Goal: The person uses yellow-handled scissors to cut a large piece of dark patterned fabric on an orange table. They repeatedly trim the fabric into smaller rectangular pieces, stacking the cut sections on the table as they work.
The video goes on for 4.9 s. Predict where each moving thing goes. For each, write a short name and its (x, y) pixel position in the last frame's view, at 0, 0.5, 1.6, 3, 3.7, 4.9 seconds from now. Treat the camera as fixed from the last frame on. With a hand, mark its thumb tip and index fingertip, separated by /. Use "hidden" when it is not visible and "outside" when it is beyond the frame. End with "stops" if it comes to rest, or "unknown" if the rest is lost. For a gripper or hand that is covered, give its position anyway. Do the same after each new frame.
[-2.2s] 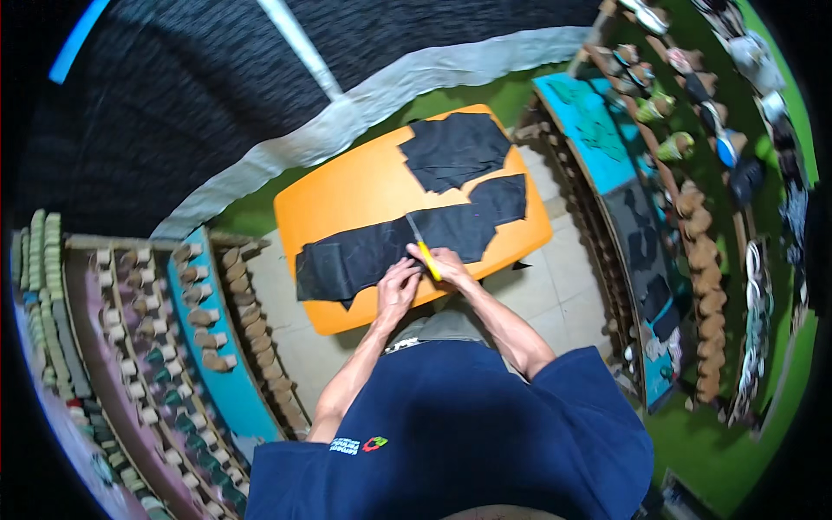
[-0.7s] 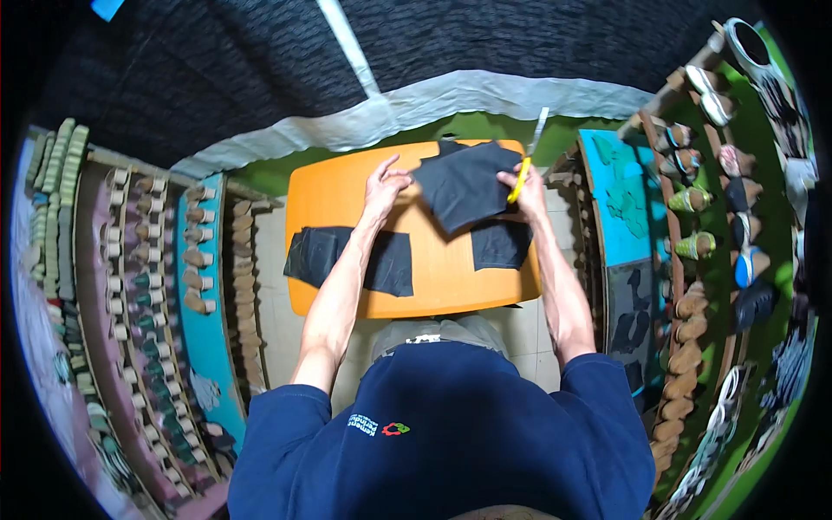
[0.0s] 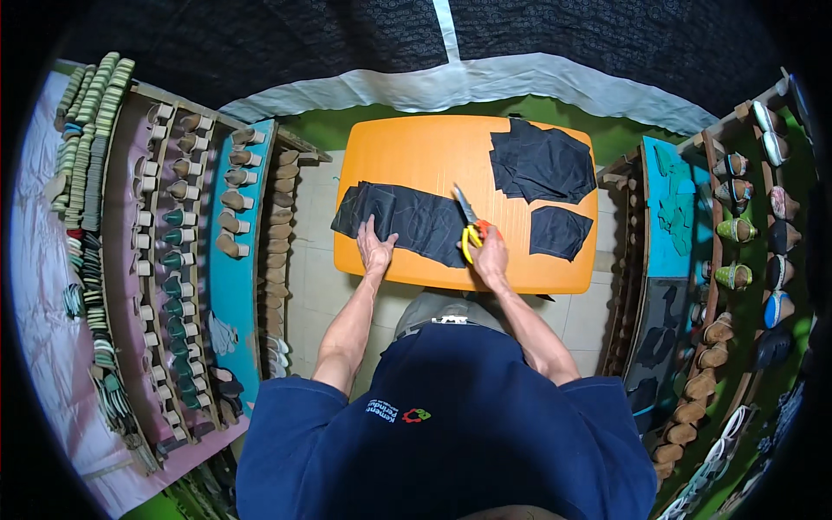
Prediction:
yellow-handled scissors: (469, 224) (490, 214) (452, 273) (448, 257) (448, 248) (453, 229)
long dark fabric strip: (400, 221) (418, 218) (429, 218) stops
left hand: (395, 235)/(374, 216) (357, 215)/(358, 210) (437, 252)/(438, 236) unknown
right hand: (468, 241)/(485, 226) (486, 235)/(500, 219) (446, 271)/(448, 297) (438, 255)/(446, 282) (439, 243)/(444, 269) (441, 221)/(454, 251)

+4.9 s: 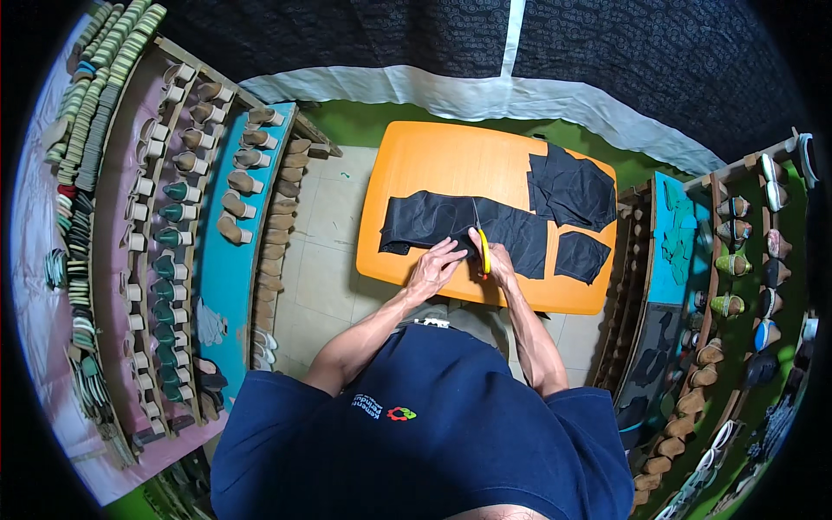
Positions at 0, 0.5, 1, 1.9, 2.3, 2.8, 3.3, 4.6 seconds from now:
yellow-handled scissors: (482, 239) (483, 224) (502, 209) (470, 294) (459, 278) (459, 271) (458, 260) (455, 242)
left hand: (457, 264)/(464, 251) (459, 270)/(465, 256) (426, 239)/(456, 248) (423, 257)/(415, 249) (445, 248)/(445, 239) (444, 247)/(445, 241) (443, 246)/(444, 240) (436, 245)/(435, 239)
right hand: (473, 230)/(481, 261) (463, 232)/(476, 243) (477, 232)/(494, 226) (462, 299)/(475, 311) (454, 278)/(456, 303) (451, 270)/(459, 297) (449, 260)/(459, 285) (446, 240)/(454, 263)

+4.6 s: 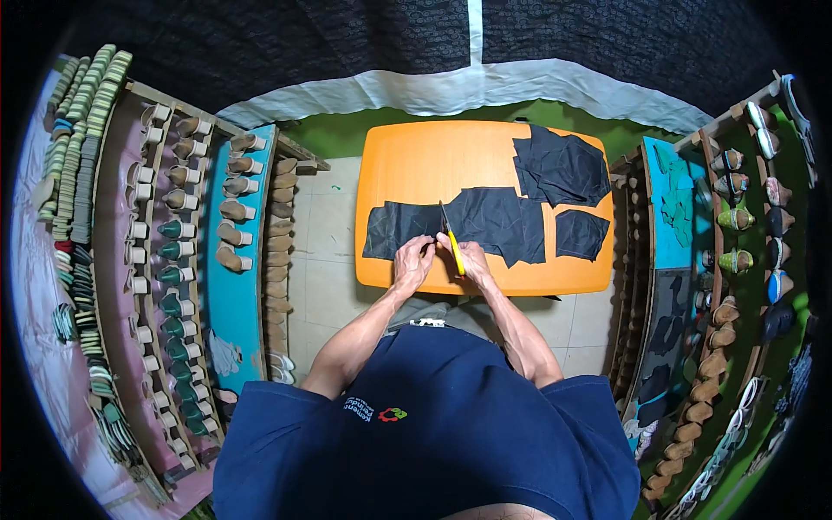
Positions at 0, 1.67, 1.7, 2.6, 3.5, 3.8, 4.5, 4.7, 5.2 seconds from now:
yellow-handled scissors: (451, 239) (473, 215) (485, 214) (520, 221) (555, 255) (593, 260) (590, 240) (571, 229) (549, 208)
long dark fabric strip: (403, 227) (492, 228) (493, 227) (494, 227) (540, 218) (574, 148) (561, 156) stops
dark fabric section: (524, 229) (524, 229) (524, 229) (505, 240) (563, 229) (601, 166) hidden hidden hidden
dark fabric section: (485, 221) (485, 221) (485, 221) (481, 235) (504, 223) (548, 151) hidden hidden hidden
small dark fabric piece: (581, 234) (581, 234) (581, 234) (581, 234) (581, 234) (581, 234) (555, 241) (547, 255) (527, 256)
left hand: (432, 245)/(430, 239) (418, 233)/(418, 227) (421, 234)/(419, 227) (469, 235)/(453, 226) (511, 220)/(511, 205) (551, 147)/(534, 130) (534, 283)/(541, 260) (534, 277)/(527, 252) (527, 255)/(525, 238)
right hand: (441, 238)/(453, 260) (471, 237)/(479, 213) (484, 236)/(492, 212) (514, 245)/(532, 234) (551, 261)/(562, 253) (582, 265)/(594, 267) (569, 248)/(583, 246) (555, 251)/(564, 237) (537, 240)/(545, 221)

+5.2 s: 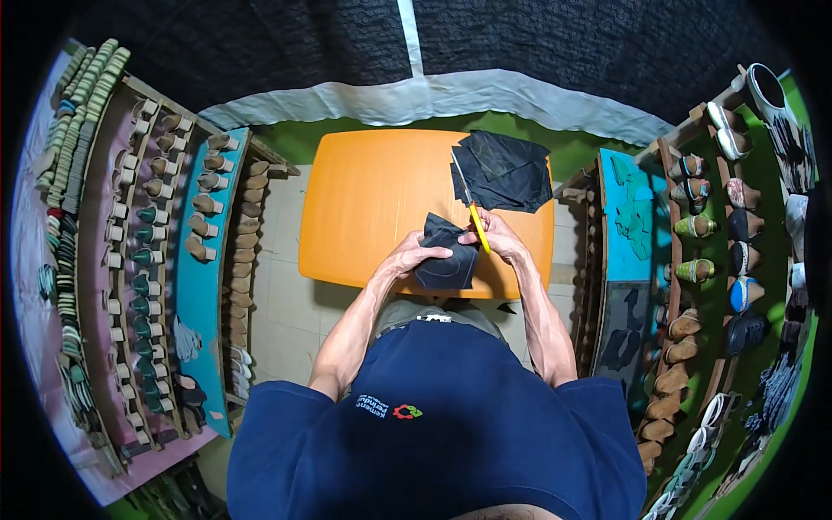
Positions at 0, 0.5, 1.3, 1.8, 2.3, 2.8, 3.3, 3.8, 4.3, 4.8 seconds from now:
yellow-handled scissors: (473, 209) (465, 186) (415, 300) (417, 287) (432, 295) (419, 295) (424, 299) (459, 287) (457, 261) (468, 240)
small dark fabric piece: (446, 253) (413, 216) (393, 223) (398, 228) (409, 239) (399, 238) (402, 241) (422, 238) (421, 247) (423, 235)
left hand: (446, 253)/(449, 238) (407, 231)/(401, 204) (389, 258)/(392, 236) (392, 251)/(382, 248) (408, 259)/(411, 238) (400, 257)/(399, 231) (411, 225)/(416, 214) (407, 227)/(404, 223) (394, 245)/(391, 231) (403, 254)/(411, 249)
right hand: (458, 240)/(470, 222) (447, 200)/(463, 200) (408, 298)/(410, 317) (416, 284)/(409, 308) (432, 295)/(427, 318) (412, 294)/(411, 317) (413, 298)/(416, 317) (436, 280)/(440, 292) (428, 265)/(443, 268) (450, 248)/(465, 254)

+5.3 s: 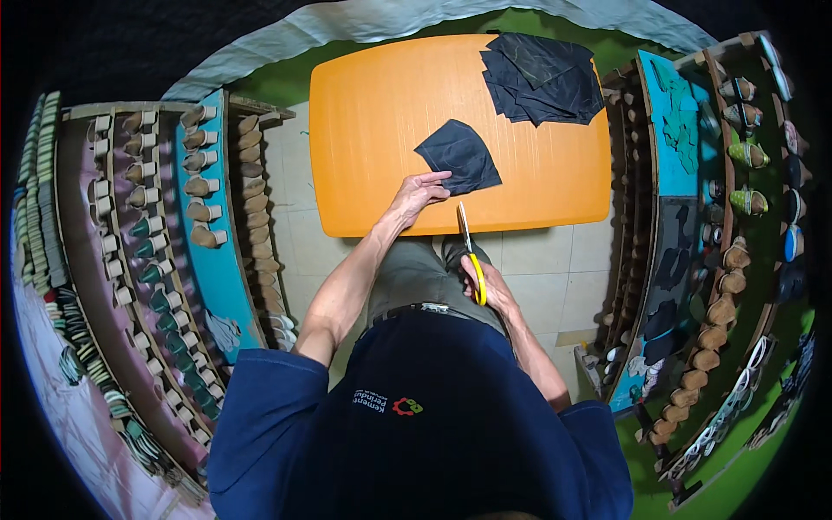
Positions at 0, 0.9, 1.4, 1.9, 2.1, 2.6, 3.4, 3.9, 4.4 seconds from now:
yellow-handled scissors: (471, 257) (465, 244) (467, 244) (464, 239) (462, 236) (464, 237) (463, 227) (463, 224) (463, 213)
small dark fabric piece: (459, 157) (471, 171) (470, 170) (469, 179) (471, 182) (471, 180) (473, 188) stops
right hand: (463, 257)/(464, 276) (459, 245)/(462, 268) (457, 249)/(469, 273) (455, 243)/(462, 265) (454, 239)/(460, 263) (454, 238)/(466, 264) (456, 227)/(463, 255) (455, 225)/(466, 252) (454, 212)/(461, 238)

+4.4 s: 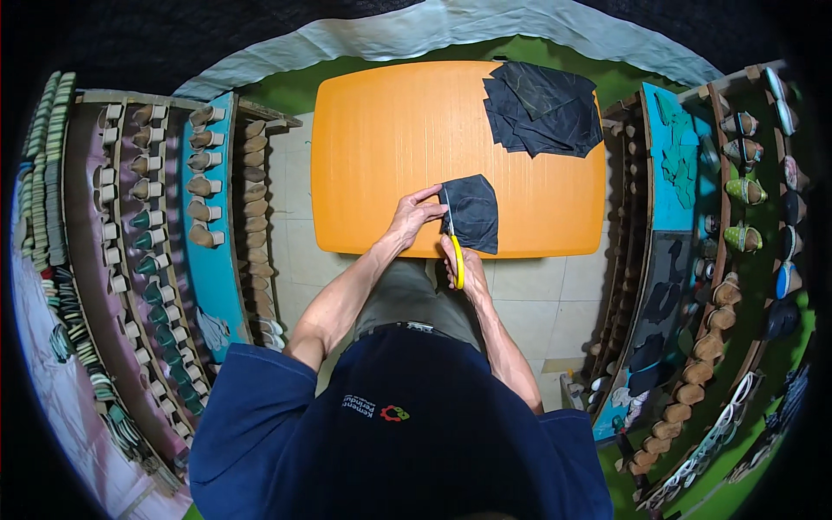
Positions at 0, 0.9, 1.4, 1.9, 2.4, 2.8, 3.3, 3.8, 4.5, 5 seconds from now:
yellow-handled scissors: (454, 239) (489, 234) (499, 221) (500, 205) (495, 200) (497, 193) (494, 206) (470, 256) (448, 262) (452, 263)
small dark fabric piece: (471, 213) (470, 205) (473, 204) (445, 196) (440, 212) (442, 223) (432, 232) (407, 209) (409, 215) (411, 218)
thin dark fabric scrap: hidden (410, 185) (415, 204) hidden hidden hidden hidden (444, 224) (444, 224) hidden
left hand: (445, 208)/(442, 187) (399, 184)/(396, 166) (454, 220)/(442, 213) (453, 225)/(451, 205) (426, 209)/(395, 186) (450, 216)/(453, 212) (440, 224)/(449, 197) (419, 199)/(422, 169) (421, 207)/(432, 171) (422, 211)/(434, 174)
right hand: (445, 237)/(449, 263) (467, 240)/(493, 242) (489, 237)/(501, 230) (473, 208)/(486, 217) (469, 220)/(483, 211) (470, 217)/(480, 204) (459, 225)/(478, 216) (456, 262)/(458, 267) (437, 271)/(443, 282) (440, 270)/(446, 285)

